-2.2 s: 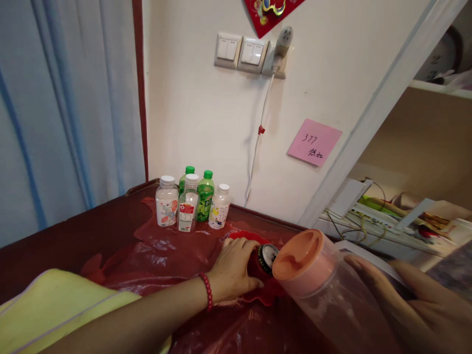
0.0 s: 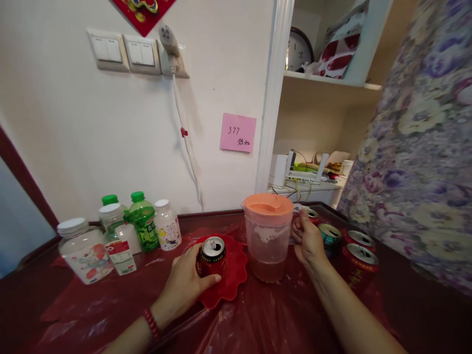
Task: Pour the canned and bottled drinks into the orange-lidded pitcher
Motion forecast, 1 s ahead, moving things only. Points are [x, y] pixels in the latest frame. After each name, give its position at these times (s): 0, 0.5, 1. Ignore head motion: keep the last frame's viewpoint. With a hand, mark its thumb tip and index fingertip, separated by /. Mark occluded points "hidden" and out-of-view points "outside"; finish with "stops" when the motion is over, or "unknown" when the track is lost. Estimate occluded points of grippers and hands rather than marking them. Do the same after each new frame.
red can with black top band: [212, 259] [211, 258] [205, 251]
left hand: [218, 273]/[211, 246] [218, 271]/[212, 244] [213, 261]/[204, 239]
right hand: [301, 209]/[295, 222] [302, 214]/[294, 212] unknown

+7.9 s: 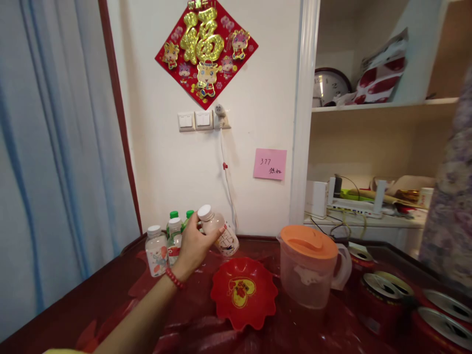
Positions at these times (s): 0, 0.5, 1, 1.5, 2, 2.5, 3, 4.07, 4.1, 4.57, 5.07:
small clear bottle with cartoon label: [220, 233] [252, 266] [252, 273] [250, 271] [251, 272] [238, 252] [239, 269] stops
white bottle cap: [205, 212] [267, 259] [275, 271] [275, 271] [276, 275] [268, 297] hidden hidden hidden hidden hidden
left hand: [223, 226]/[211, 215] [257, 277]/[254, 234] [257, 282]/[263, 244] [258, 281]/[266, 244] [256, 283]/[264, 244] [243, 265]/[237, 225] [246, 264]/[238, 235] [245, 268]/[239, 241] [246, 269]/[239, 241] [244, 275]/[241, 246] [244, 278]/[242, 246]

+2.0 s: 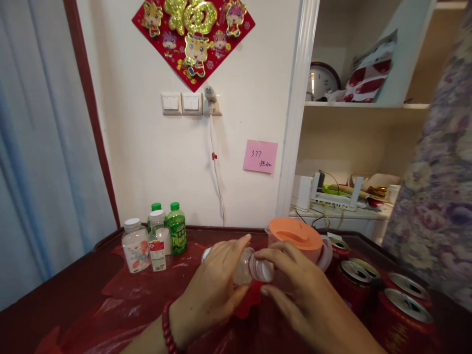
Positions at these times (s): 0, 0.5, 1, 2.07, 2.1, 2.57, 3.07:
clear pitcher with orange lid: [295, 246] [295, 246] [295, 246] hidden hidden [292, 256] [290, 255]
small clear bottle with cartoon label: [239, 266] [225, 246] [225, 263] stops
white bottle cap: [265, 269] [256, 292] hidden hidden hidden hidden hidden
left hand: [244, 277]/[253, 238] [230, 259]/[224, 218] [233, 258]/[226, 229] [232, 262]/[226, 234] [232, 263]/[227, 234] [231, 268]/[228, 239] [231, 272]/[229, 239]
right hand: [275, 281]/[252, 260] [261, 309]/[245, 289] outside unknown

